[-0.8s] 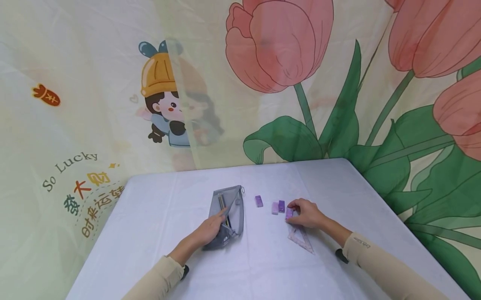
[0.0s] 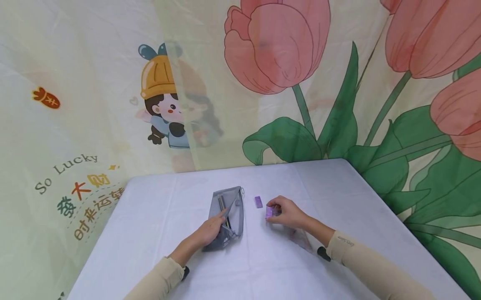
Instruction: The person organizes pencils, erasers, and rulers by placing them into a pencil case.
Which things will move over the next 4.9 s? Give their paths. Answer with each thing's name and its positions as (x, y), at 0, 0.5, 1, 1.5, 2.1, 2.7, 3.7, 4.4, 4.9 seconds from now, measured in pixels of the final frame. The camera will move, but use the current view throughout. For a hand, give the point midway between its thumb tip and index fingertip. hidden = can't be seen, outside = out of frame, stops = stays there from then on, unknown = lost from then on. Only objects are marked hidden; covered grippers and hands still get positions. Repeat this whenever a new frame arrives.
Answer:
light purple eraser: (269, 212) (250, 217) (240, 223) (234, 226) stops
right hand: (265, 214) (247, 220) (235, 226) (233, 228) (235, 224) (259, 207) (290, 199) (291, 200) (283, 204)

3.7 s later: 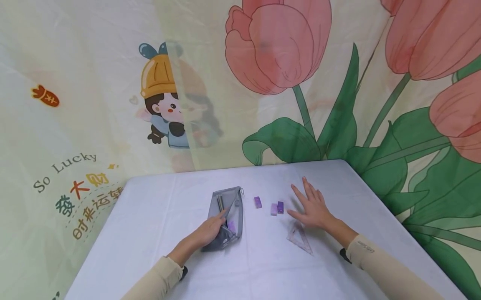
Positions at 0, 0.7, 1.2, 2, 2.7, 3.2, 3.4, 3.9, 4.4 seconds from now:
dark purple eraser: (280, 208) (280, 208) (280, 208) (282, 208) (273, 205) (258, 208) (252, 208) (235, 211) (230, 213)
right hand: (289, 199) (290, 200) (282, 205) (279, 211) (270, 210) (255, 211) (249, 211) (232, 215) (227, 216)

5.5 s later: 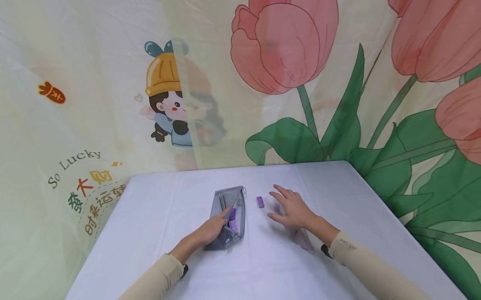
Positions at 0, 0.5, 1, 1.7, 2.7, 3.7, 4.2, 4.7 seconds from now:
pale lilac eraser: (276, 209) (276, 209) (276, 209) (276, 209) (275, 212) (247, 210) (240, 213) (238, 213)
right hand: (267, 204) (285, 204) (285, 204) (273, 210) (271, 215) (243, 212) (237, 216) (234, 217)

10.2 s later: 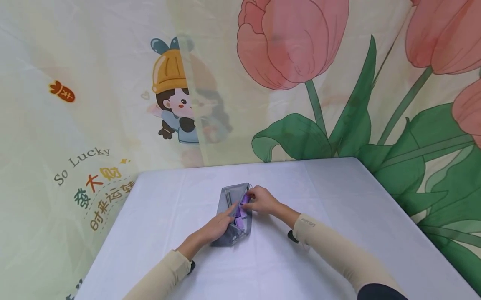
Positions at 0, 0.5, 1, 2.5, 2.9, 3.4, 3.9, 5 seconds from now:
right hand: (242, 203) (241, 203) (241, 204) (278, 198) (288, 207) (292, 223) (300, 235) (302, 242)

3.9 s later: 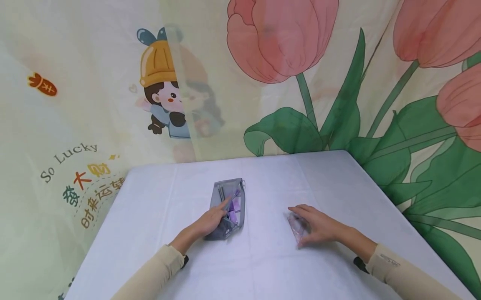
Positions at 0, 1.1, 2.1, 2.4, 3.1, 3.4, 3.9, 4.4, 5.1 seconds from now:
clear triangle ruler: (298, 227) (293, 227) (294, 228) (292, 225) (260, 200) (247, 198) (234, 206) (232, 207) hidden
right hand: (291, 228) (293, 234) (291, 229) (287, 221) (264, 192) (250, 196) (234, 203) (232, 207) (235, 202)

